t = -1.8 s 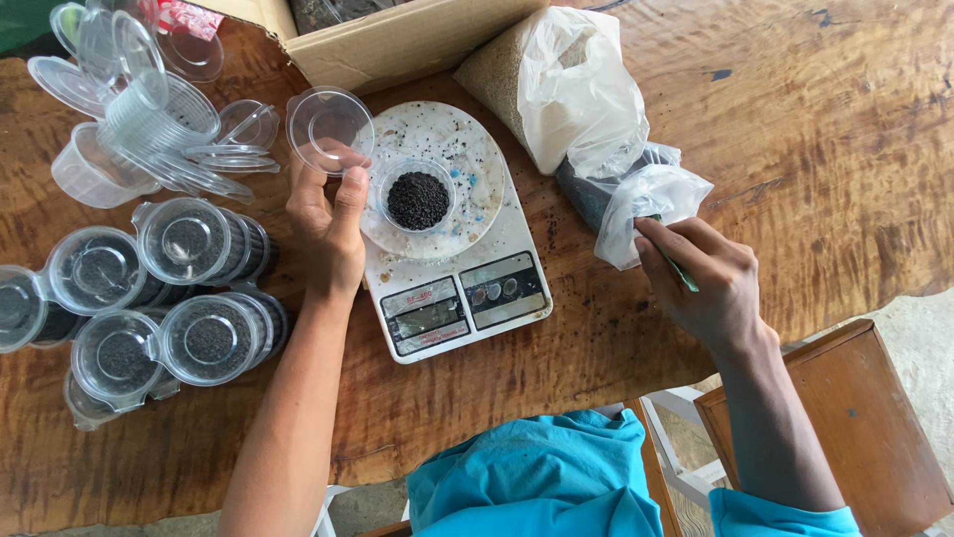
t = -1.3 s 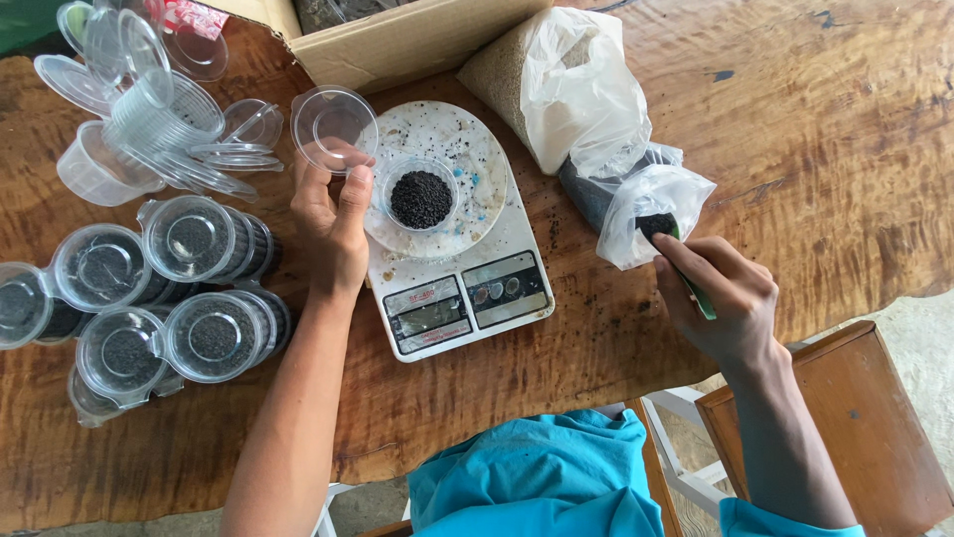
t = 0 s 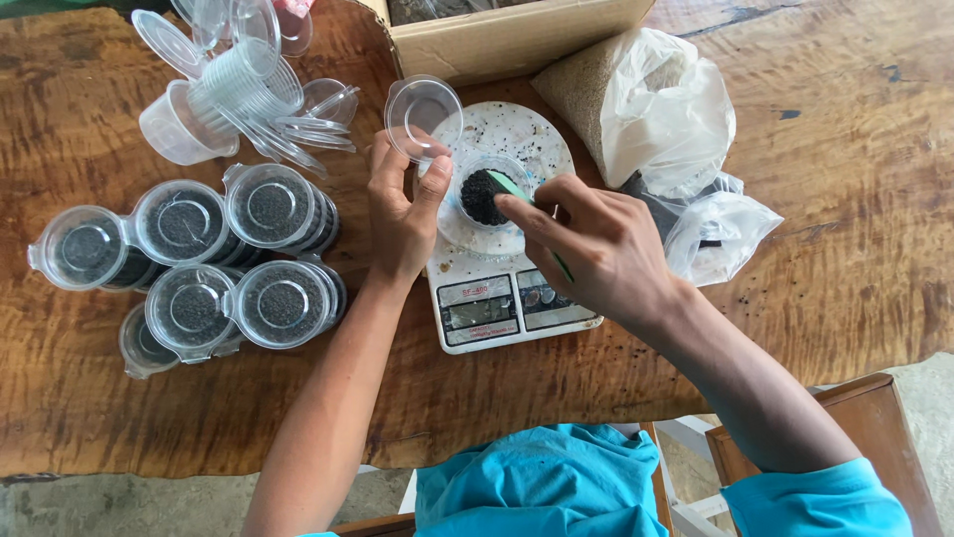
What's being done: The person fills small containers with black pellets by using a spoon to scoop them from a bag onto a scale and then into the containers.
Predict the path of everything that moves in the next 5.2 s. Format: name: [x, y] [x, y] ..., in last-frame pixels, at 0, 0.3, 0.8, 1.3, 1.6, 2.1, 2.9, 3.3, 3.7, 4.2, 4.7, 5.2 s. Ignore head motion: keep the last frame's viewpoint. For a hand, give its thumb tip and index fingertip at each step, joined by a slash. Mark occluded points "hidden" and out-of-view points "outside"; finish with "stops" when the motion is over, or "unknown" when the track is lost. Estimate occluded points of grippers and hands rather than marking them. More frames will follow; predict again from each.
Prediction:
green plastic spoon: [525, 204] [601, 232] [764, 273] [845, 201] [803, 209] [768, 210] [769, 303] [746, 305] [720, 274] [721, 293] [735, 301] [722, 316]
plastic bag of black pellets: [701, 224] [701, 224] [701, 224] [701, 224] [728, 238] [703, 243] [713, 231] stops
right hand: [543, 216]/[501, 205] [596, 226]/[565, 211] [750, 274]/[735, 257] [828, 214]/[825, 177] [766, 244]/[776, 190] [706, 259]/[767, 191] [745, 308]/[741, 276] [721, 311]/[712, 292] [699, 261]/[691, 251] [697, 273]/[694, 259] [714, 291]/[709, 271] [701, 312]/[693, 291]

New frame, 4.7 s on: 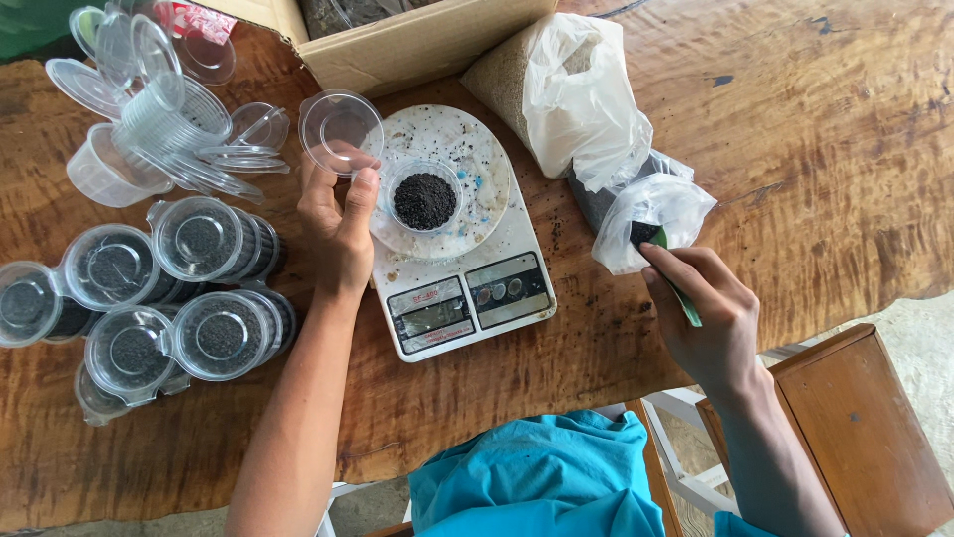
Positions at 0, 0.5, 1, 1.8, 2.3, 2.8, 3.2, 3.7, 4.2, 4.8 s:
green plastic spoon: [672, 274] [647, 293] [483, 214] [688, 263] [686, 265] [667, 256] [668, 269] [677, 283] [669, 304] [480, 240]
right hand: [652, 267]/[644, 248] [627, 292]/[617, 272] [474, 221]/[454, 198] [666, 260]/[659, 247] [665, 261]/[660, 257] [646, 234]/[638, 232] [645, 249]/[640, 242] [657, 271]/[653, 264] [650, 297]/[644, 284] [466, 235]/[446, 227]

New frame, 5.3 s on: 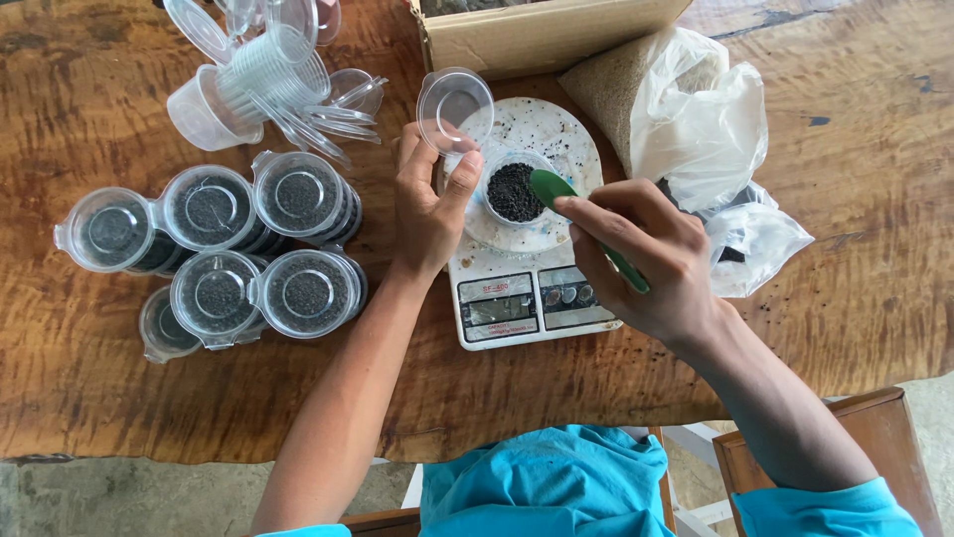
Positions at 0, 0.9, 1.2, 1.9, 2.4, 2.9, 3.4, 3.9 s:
green plastic spoon: [587, 230] [788, 296] [757, 283] [754, 294] [759, 298] [774, 313] [736, 309] [576, 214]
right hand: [579, 217]/[556, 206] [760, 290]/[754, 290] [726, 270]/[722, 261] [731, 263]/[722, 260] [734, 271]/[729, 262] [756, 303]/[756, 287] [713, 299]/[706, 287] [565, 211]/[545, 200]

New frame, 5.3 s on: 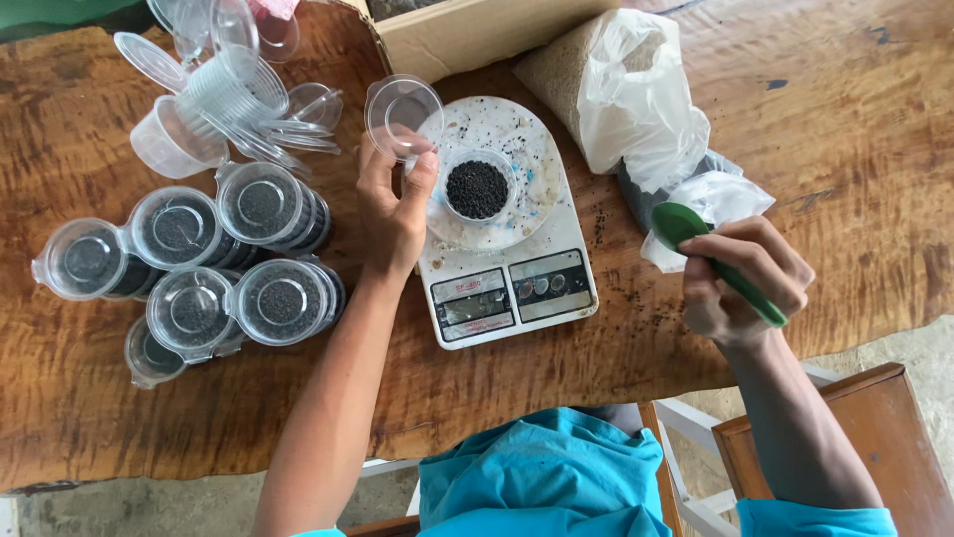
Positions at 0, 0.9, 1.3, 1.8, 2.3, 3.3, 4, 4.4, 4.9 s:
green plastic spoon: [715, 264] [741, 261] [725, 251] [715, 255] [722, 262] [733, 295] [523, 208] [569, 216] [782, 272]
right hand: [699, 254]/[690, 245] [719, 253]/[711, 253] [697, 238]/[695, 243] [690, 232]/[688, 228] [699, 244]/[702, 233] [702, 283]/[701, 280] [521, 201]/[495, 191] [562, 211]/[537, 195] [766, 265]/[764, 264]

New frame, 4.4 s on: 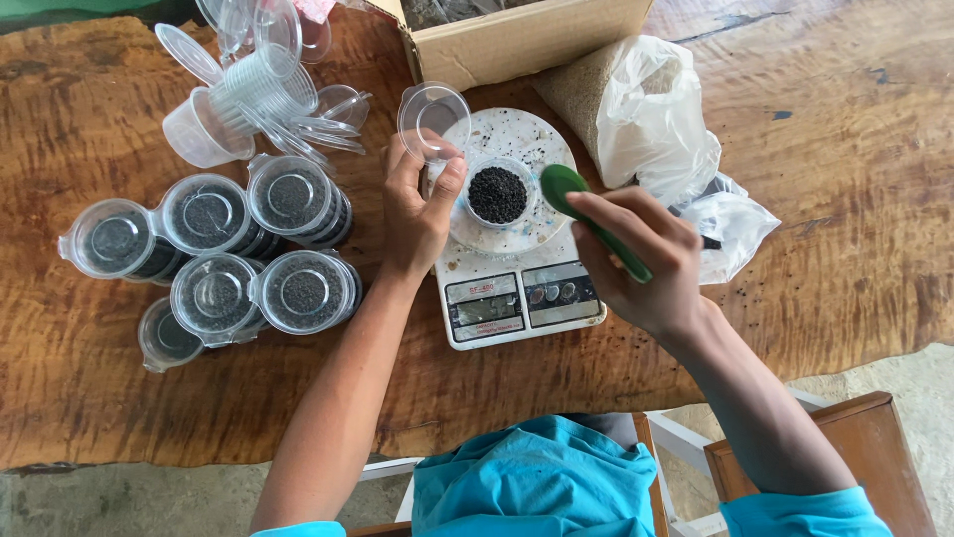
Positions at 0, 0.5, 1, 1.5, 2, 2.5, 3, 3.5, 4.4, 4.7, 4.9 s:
green plastic spoon: [593, 222] [787, 290] [737, 268] [739, 277] [740, 274] [741, 272] [744, 274] [749, 283] [686, 276] [589, 223] [550, 208]
right hand: [585, 218]/[565, 200] [772, 283]/[769, 282] [706, 247]/[710, 251] [711, 246]/[706, 245] [716, 251]/[714, 246] [718, 250]/[717, 250] [723, 256]/[720, 257] [729, 271]/[728, 274] [657, 272]/[656, 269] [568, 224]/[562, 218] [566, 208]/[529, 203]

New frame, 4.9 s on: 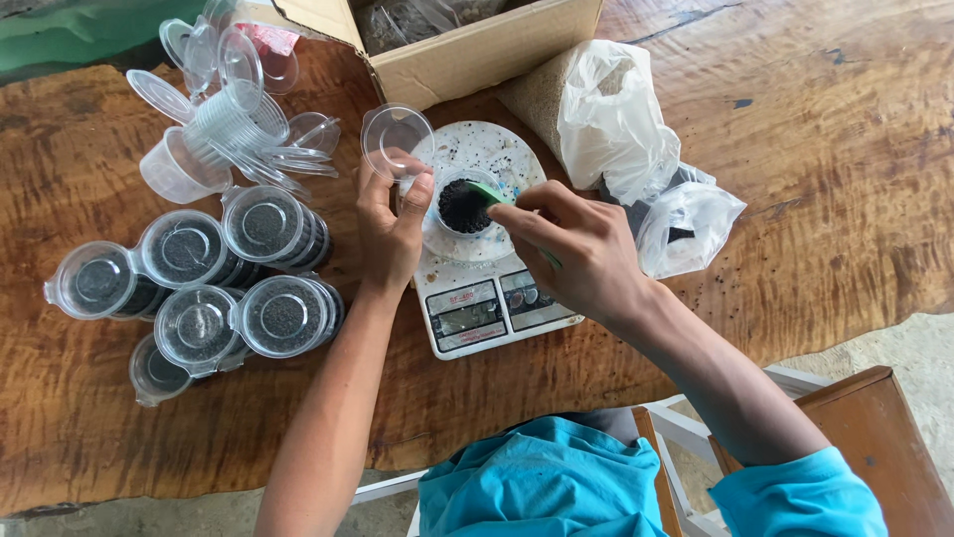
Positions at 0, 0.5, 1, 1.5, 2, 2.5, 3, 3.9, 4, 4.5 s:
green plastic spoon: [510, 215] [549, 213] [576, 205] [581, 206] [541, 204] [517, 192] [533, 185] [656, 206] [698, 215] [798, 271]
right hand: [526, 214]/[488, 212] [546, 208]/[523, 204] [566, 203]/[554, 189] [567, 203]/[558, 189] [533, 199]/[510, 190] [510, 198]/[483, 181] [521, 189]/[498, 169] [633, 209]/[621, 184] [676, 218]/[664, 193] [782, 271]/[772, 246]

